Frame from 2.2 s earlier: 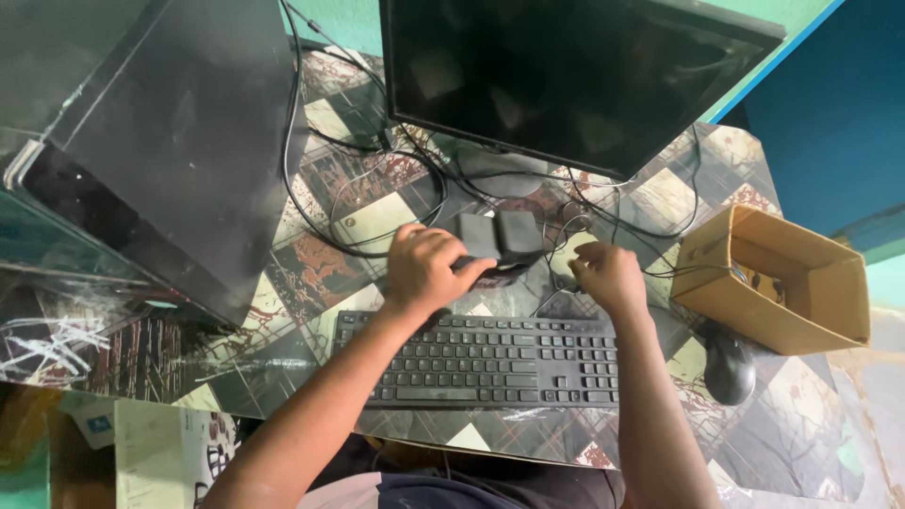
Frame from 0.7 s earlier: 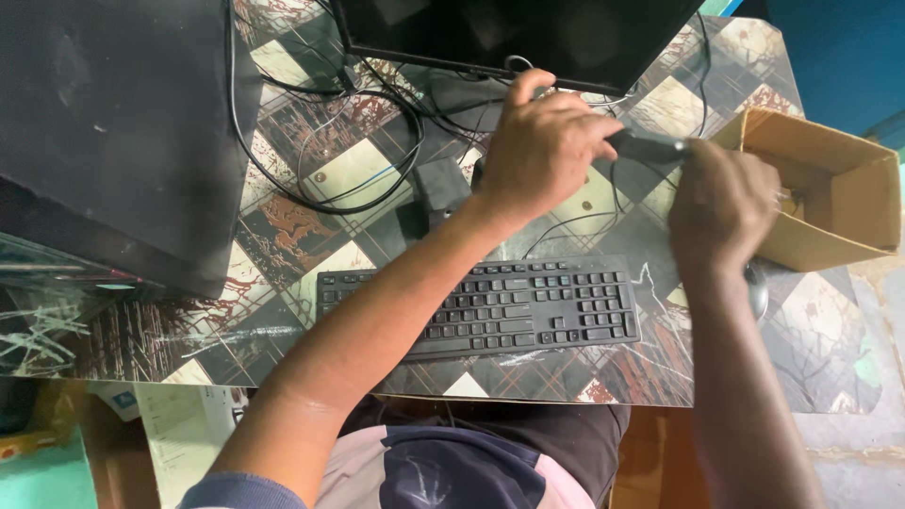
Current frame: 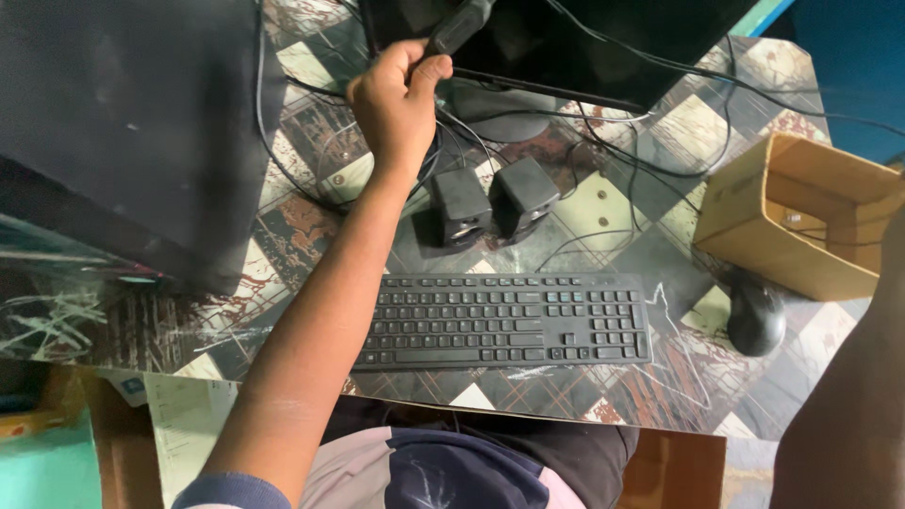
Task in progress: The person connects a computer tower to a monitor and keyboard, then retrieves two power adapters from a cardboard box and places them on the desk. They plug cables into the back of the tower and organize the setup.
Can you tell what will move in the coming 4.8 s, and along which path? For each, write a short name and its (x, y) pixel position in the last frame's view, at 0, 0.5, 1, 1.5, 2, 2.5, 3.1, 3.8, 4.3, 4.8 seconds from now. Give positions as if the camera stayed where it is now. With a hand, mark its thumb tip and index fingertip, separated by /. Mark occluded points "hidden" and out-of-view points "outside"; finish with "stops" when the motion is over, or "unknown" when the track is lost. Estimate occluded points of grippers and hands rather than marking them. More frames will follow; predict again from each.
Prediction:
small black speaker: (461, 206) (461, 206) (461, 206) (457, 183) (471, 162) (453, 167) stops
small black speaker: (525, 195) (525, 195) (525, 195) (525, 195) (517, 167) (508, 172) stops
thin black speaker cable with inline control: (474, 17) (449, 52) (452, 113) (533, 179) stops
open brown cardboard box: (803, 215) (803, 215) (803, 215) (803, 215) (803, 215) (803, 215) (803, 215) (823, 219) (807, 210) hidden
left hand: (446, 56)/(435, 55) (406, 120)/(402, 136) (418, 160)/(412, 157) (469, 207)/(424, 165) (470, 183)/(447, 138) (393, 213)/(396, 196) (604, 253)/(612, 203) (633, 226)/(628, 148) (524, 205)/(485, 149) (516, 196)/(488, 142)
right hand: (874, 152)/(866, 135) (619, 34)/(602, 39) (537, 131)/(542, 122) (539, 183)/(552, 147) (507, 174)/(542, 153) (828, 307)/(805, 308) (692, 237)/(698, 233) (717, 204)/(770, 195) (737, 218)/(756, 215) (818, 298)/(831, 295)

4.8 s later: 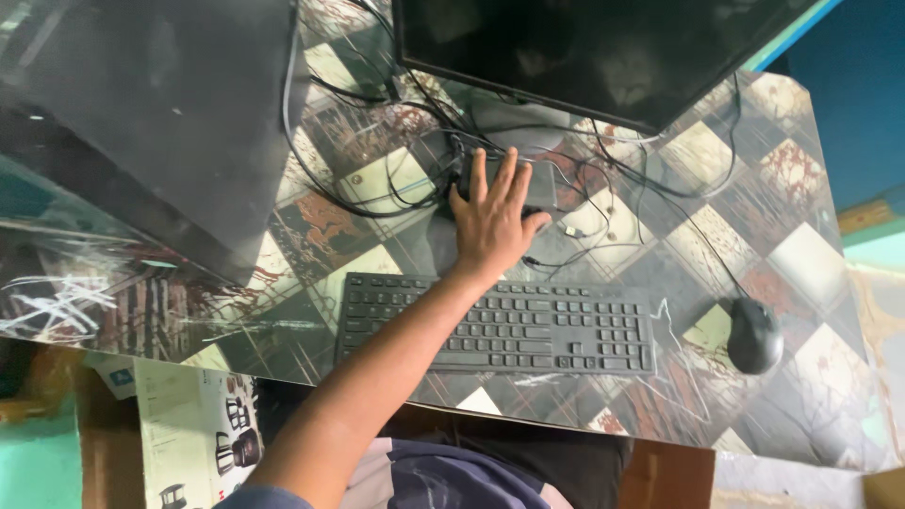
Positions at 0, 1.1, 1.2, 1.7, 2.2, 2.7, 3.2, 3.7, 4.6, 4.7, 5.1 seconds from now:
small black speaker: (472, 175) (490, 188) (489, 187) (491, 179) (484, 173) (491, 172) hidden hidden (483, 202) stops
thin black speaker cable with inline control: (583, 219) (583, 219) (583, 219) (583, 219) (583, 219) (583, 219) (583, 219) (583, 219) (556, 171) (585, 202) (563, 261)
left hand: (547, 219)/(524, 166) (502, 219)/(468, 162) (497, 214)/(472, 160) (486, 209)/(484, 166) (494, 219)/(511, 168) (521, 214)/(515, 158) (524, 232)/(528, 149) (533, 241)/(522, 162) (493, 143)/(490, 142) (467, 144)/(465, 149) (471, 255)/(474, 253)
right hand: (829, 332)/(841, 329) (535, 216)/(560, 178) (526, 215)/(539, 185) (522, 206)/(535, 182) (492, 192)/(520, 153) (524, 182)/(552, 146) (540, 172)/(544, 160) (537, 178)/(542, 167) (571, 185)/(571, 179) (573, 222)/(575, 214) (548, 280)/(547, 274)

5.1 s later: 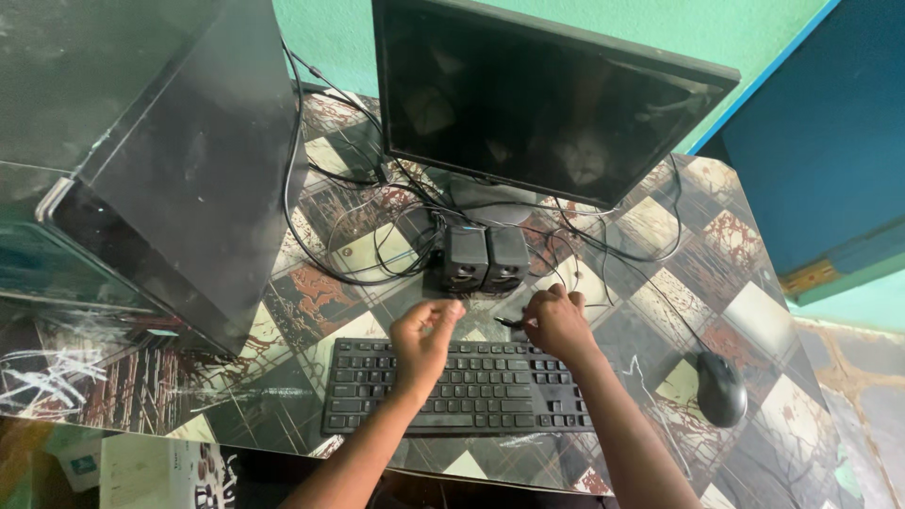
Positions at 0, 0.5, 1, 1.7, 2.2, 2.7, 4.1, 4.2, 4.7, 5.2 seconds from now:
thin black speaker cable with inline control: (537, 304) (542, 240) (469, 165) (462, 176) (561, 238) (534, 233) (531, 239) (547, 256) (553, 254) (564, 274)
left hand: (455, 304)/(459, 302) (548, 253)/(531, 258) (342, 352)/(359, 354) (409, 372)/(409, 371) (500, 242)/(494, 226) (497, 241)/(499, 239) (382, 95)/(390, 109) (362, 94)/(370, 106) (502, 269)/(480, 255) (533, 325)/(540, 316)
right hand: (527, 327)/(525, 322) (563, 253)/(556, 247) (539, 163)/(534, 165) (533, 162)/(525, 166) (572, 194)/(559, 199) (596, 241)/(585, 234) (716, 414)/(707, 433) (750, 427)/(744, 447) (645, 326)/(617, 338) (585, 302)/(567, 303)

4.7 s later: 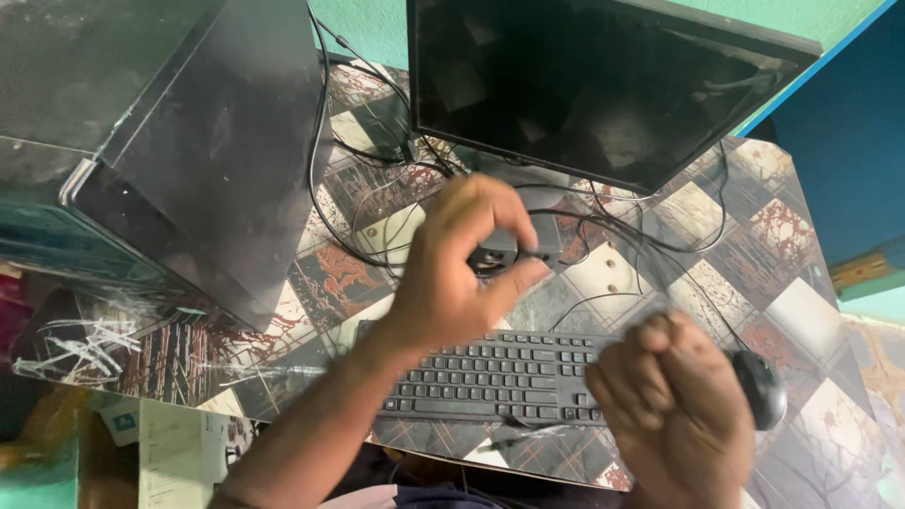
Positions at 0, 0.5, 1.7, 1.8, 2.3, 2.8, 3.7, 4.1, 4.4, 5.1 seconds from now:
thin black speaker cable with inline control: (608, 262) (623, 282) (616, 256) (618, 253) (599, 264) (565, 260) (537, 284) (518, 290) (529, 295) (530, 292)
left hand: (535, 267)/(512, 250) (564, 327)/(571, 318) (553, 313)/(565, 332) (553, 307)/(567, 314) (558, 312)/(565, 293) (539, 297)/(540, 283) (526, 286)/(513, 297) (497, 284)/(498, 283) (505, 286)/(511, 283) (507, 280)/(513, 278)
right hand: (689, 338)/(657, 348) (622, 307)/(602, 306) (605, 264)/(576, 276) (610, 263)/(574, 271) (581, 272)/(547, 276) (574, 289)/(560, 282) (537, 295)/(540, 269) (521, 302)/(526, 273) (540, 298)/(547, 285) (559, 306)/(552, 267)

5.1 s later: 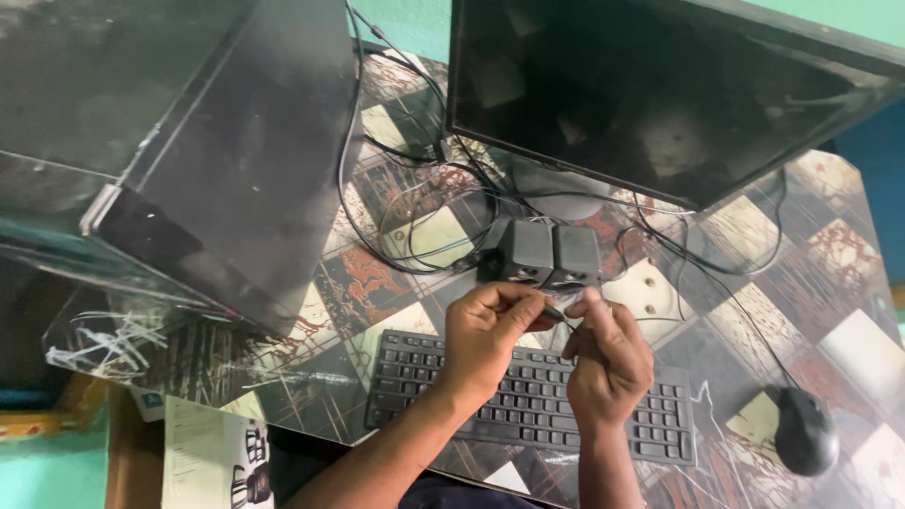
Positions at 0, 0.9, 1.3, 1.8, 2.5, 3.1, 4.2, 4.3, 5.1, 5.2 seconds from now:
thin black speaker cable with inline control: (560, 314) (563, 319) (571, 288) (445, 200) (538, 201) (590, 140) (422, 219) (395, 226) (466, 221) (466, 221)
left hand: (535, 299)/(542, 297) (549, 306)/(554, 302) (509, 275)/(521, 251) (381, 231)/(346, 195) (406, 262)/(391, 233) (454, 275)/(441, 244) (377, 267)/(314, 234) (368, 258)/(304, 224) (196, 229)/(263, 188) (187, 232)/(258, 192)
right hand: (590, 329)/(586, 289) (562, 328)/(565, 323) (570, 303)/(564, 299) (438, 223)/(435, 230) (561, 207)/(548, 180) (597, 108)/(580, 119) (405, 192)/(382, 184) (372, 150)/(345, 137) (206, 67)/outside (203, 72)/outside

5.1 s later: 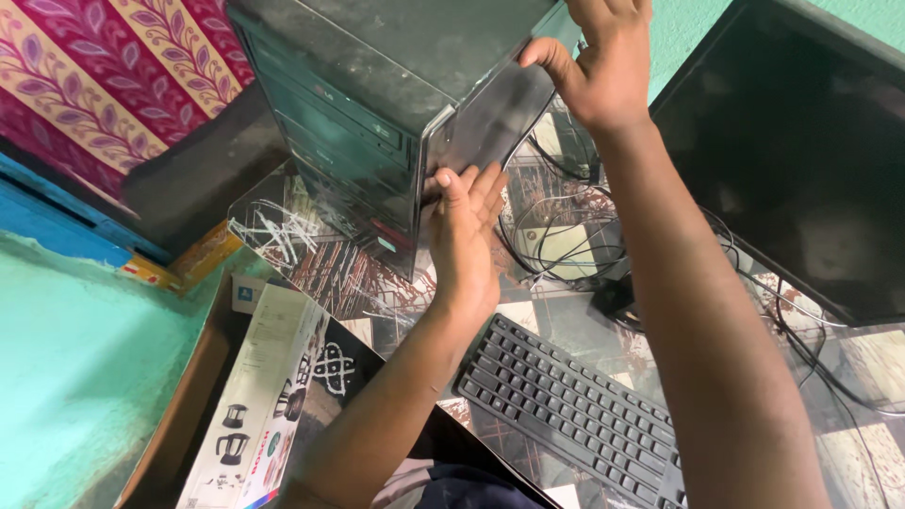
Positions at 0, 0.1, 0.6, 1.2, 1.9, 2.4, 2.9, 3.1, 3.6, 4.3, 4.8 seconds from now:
black computer tower: (403, 106) (401, 105) (396, 109) (391, 115) (388, 120) (410, 99) (407, 90) (418, 84) (427, 84) (432, 84) (447, 80)
left hand: (441, 176)/(477, 165) (434, 176)/(471, 167) (432, 230)/(434, 194) (496, 295)/(406, 246) (506, 297)/(411, 251) (507, 303)/(408, 259) (451, 247)/(330, 222) (419, 226)/(307, 195) (400, 170)/(292, 140) (429, 167)/(374, 138) (563, 235)/(481, 163)
right hand: (509, 55)/(564, 1) (509, 58)/outside (492, 82)/outside (489, 214)/(500, 196) (531, 149)/(535, 146) (538, 124)/(555, 98) (530, 142)/(565, 132) (532, 160)/(577, 159) (530, 213)/(570, 214) (539, 248)/(554, 236) (585, 186)/(575, 179)

